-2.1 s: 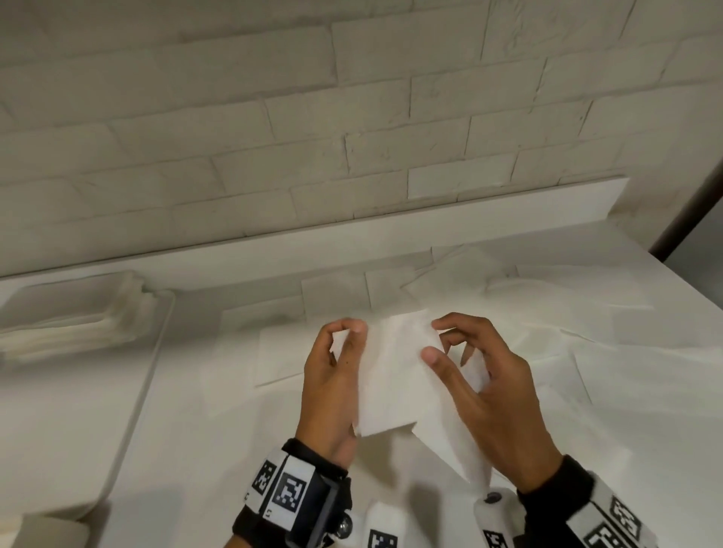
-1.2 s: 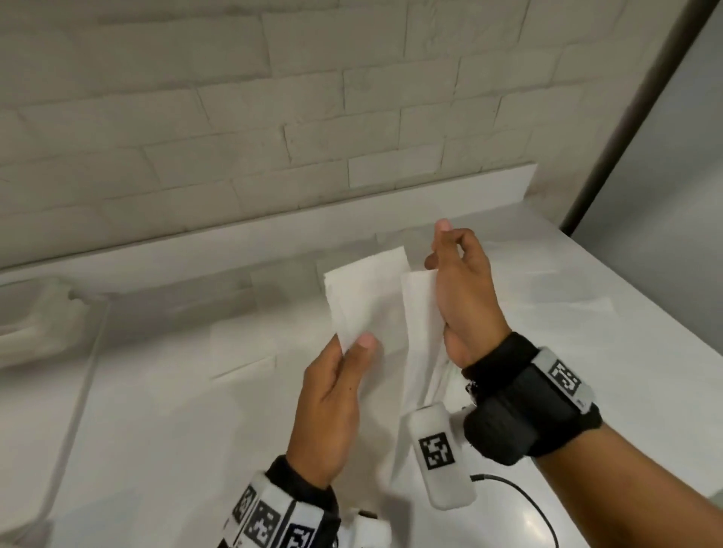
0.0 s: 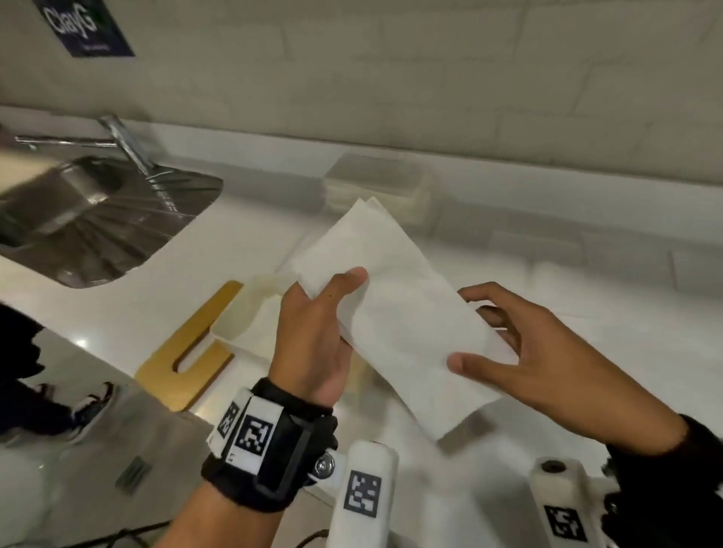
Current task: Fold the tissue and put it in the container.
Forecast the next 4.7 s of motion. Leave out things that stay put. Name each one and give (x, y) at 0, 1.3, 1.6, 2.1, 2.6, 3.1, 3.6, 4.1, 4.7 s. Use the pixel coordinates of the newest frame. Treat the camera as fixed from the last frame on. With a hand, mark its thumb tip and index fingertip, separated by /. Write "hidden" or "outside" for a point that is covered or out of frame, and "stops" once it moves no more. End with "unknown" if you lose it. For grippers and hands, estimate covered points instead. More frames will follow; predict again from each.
bunch of white tissues: (401, 316) hidden hidden hidden hidden hidden hidden (513, 354) (513, 354)
left hand: (361, 274)/(364, 249) (448, 323)/(449, 306) outside outside outside outside outside outside outside
right hand: (442, 359)/(440, 303) outside outside outside outside outside outside outside outside

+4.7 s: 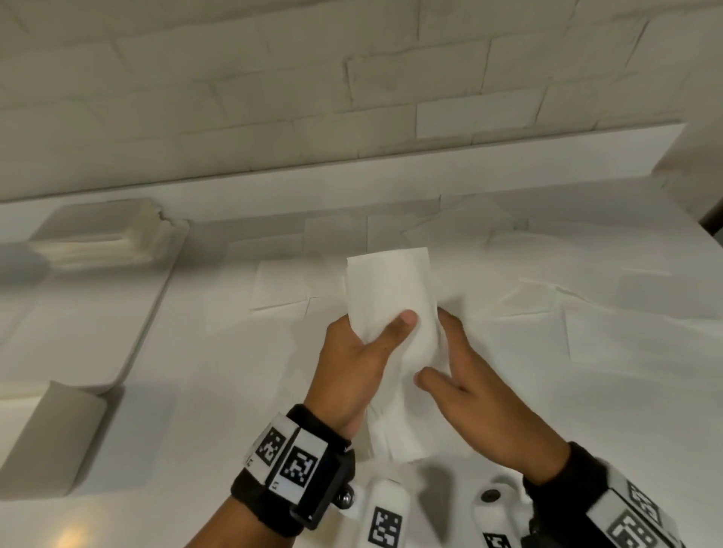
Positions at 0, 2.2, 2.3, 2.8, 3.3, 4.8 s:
bunch of white tissues: (638, 339) (638, 339) (638, 339) (620, 340) (519, 350) (564, 259)
left hand: (404, 313)/(406, 297) (267, 305)/(272, 276) (412, 307)/(414, 291) (637, 368)/(599, 357) (510, 324)/(527, 322) (558, 247)/(557, 240)
right hand: (414, 369)/(411, 301) (458, 325)/(452, 304) (615, 338)/(610, 310) (658, 331)/(646, 318) (548, 247)/(553, 222) (601, 199)/(591, 196)

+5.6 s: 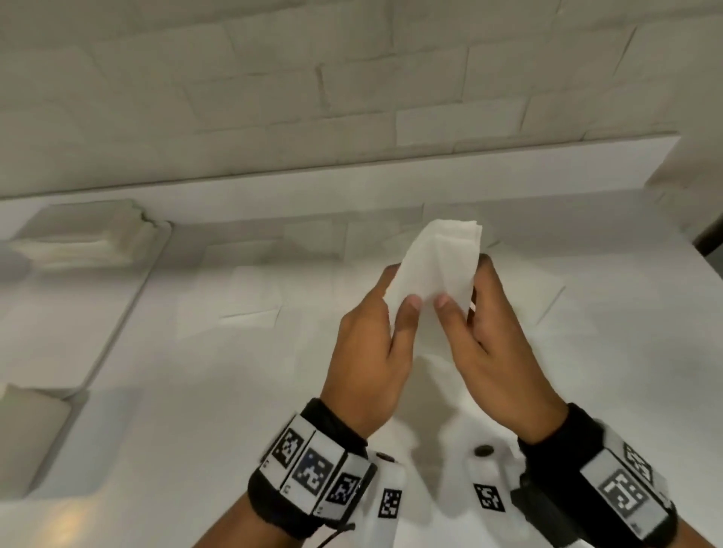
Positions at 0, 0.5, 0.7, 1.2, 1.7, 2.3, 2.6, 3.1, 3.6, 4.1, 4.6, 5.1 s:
bunch of white tissues: (438, 277) (287, 317) (61, 359) outside outside hidden hidden hidden hidden hidden hidden hidden
bunch of white tissues: hidden (448, 304) (448, 304) (448, 304) (448, 304) (448, 304) (428, 270) (404, 279) (412, 301) (459, 294) (459, 295) (453, 293)
left hand: (409, 300)/(417, 314) (292, 327)/(308, 303) (33, 336)/(43, 314) outside outside (319, 282)/(322, 289) (426, 256)/(433, 307) (406, 257)/(401, 253) (404, 289)/(400, 282) (445, 299)/(449, 286) (424, 282)/(420, 278) (433, 268)/(448, 272)
right hand: (441, 294)/(436, 273) (338, 354)/(329, 333) (134, 375)/(122, 361) outside outside (461, 313)/(477, 287) (446, 292)/(451, 278) (498, 273)/(517, 256) (548, 235)/(555, 230) (468, 306)/(467, 283) (498, 300)/(477, 278) (466, 297)/(473, 269)

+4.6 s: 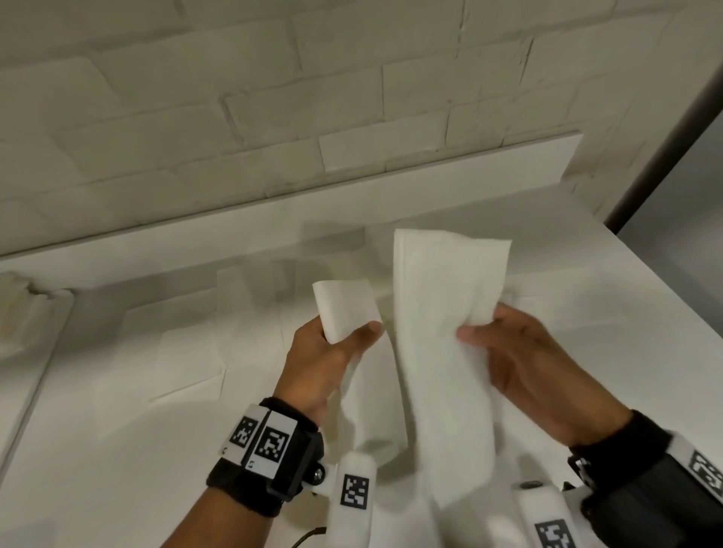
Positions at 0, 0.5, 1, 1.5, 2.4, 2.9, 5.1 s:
bunch of white tissues: (424, 362) (411, 362) (433, 362) (519, 368) (346, 321) (337, 427) hidden
left hand: (380, 324)/(374, 317) (387, 312)/(403, 309) (402, 364)/(411, 372) (513, 375)/(505, 346) (292, 388)/(295, 355) (285, 477)/(297, 435) (116, 458)/(129, 431)
right hand: (460, 337)/(434, 313) (426, 333)/(427, 300) (555, 293)/(545, 266) (573, 319)/(573, 317) (338, 371)/(331, 342) (303, 477)/(280, 448) (463, 347)/(448, 297)

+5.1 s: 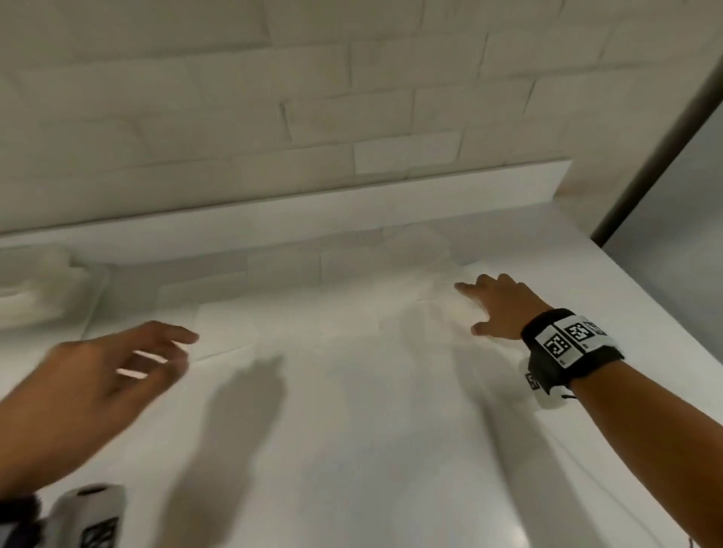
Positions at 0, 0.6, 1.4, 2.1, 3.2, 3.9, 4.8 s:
bunch of white tissues: (474, 299) (452, 301) (435, 329) (408, 319) (416, 332) (432, 309) (174, 362)
left hand: (203, 376)/(211, 358) (461, 272)/(461, 278) (413, 298)/(417, 294) (429, 313)/(436, 298) (421, 305)/(425, 287) (416, 298)/(426, 275) (37, 378)/(41, 349)
right hand: (473, 328)/(459, 286) (466, 244)/(458, 243) (478, 302)/(470, 286) (451, 312)/(442, 255) (439, 318)/(434, 286) (461, 302)/(447, 264) (178, 412)/(156, 388)

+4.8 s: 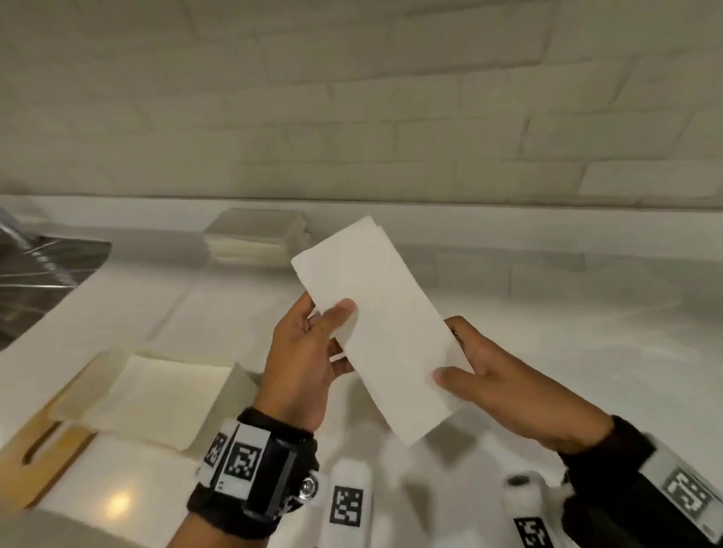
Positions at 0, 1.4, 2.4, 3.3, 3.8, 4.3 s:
bunch of white tissues: (382, 328) hidden hidden (156, 392) (156, 392) hidden
bunch of white tissues: outside outside outside (370, 332) (147, 328) (119, 399)
left hand: (350, 307)/(353, 288) (345, 278)/(346, 271) (567, 259)/(553, 261) (382, 293)/(383, 276) (173, 305)/(183, 288) (96, 406)/(105, 349)
right hand: (438, 369)/(422, 342) (712, 365)/(704, 345) outside (392, 339)/(408, 293) (260, 327)/(259, 313) (189, 378)/(181, 355)

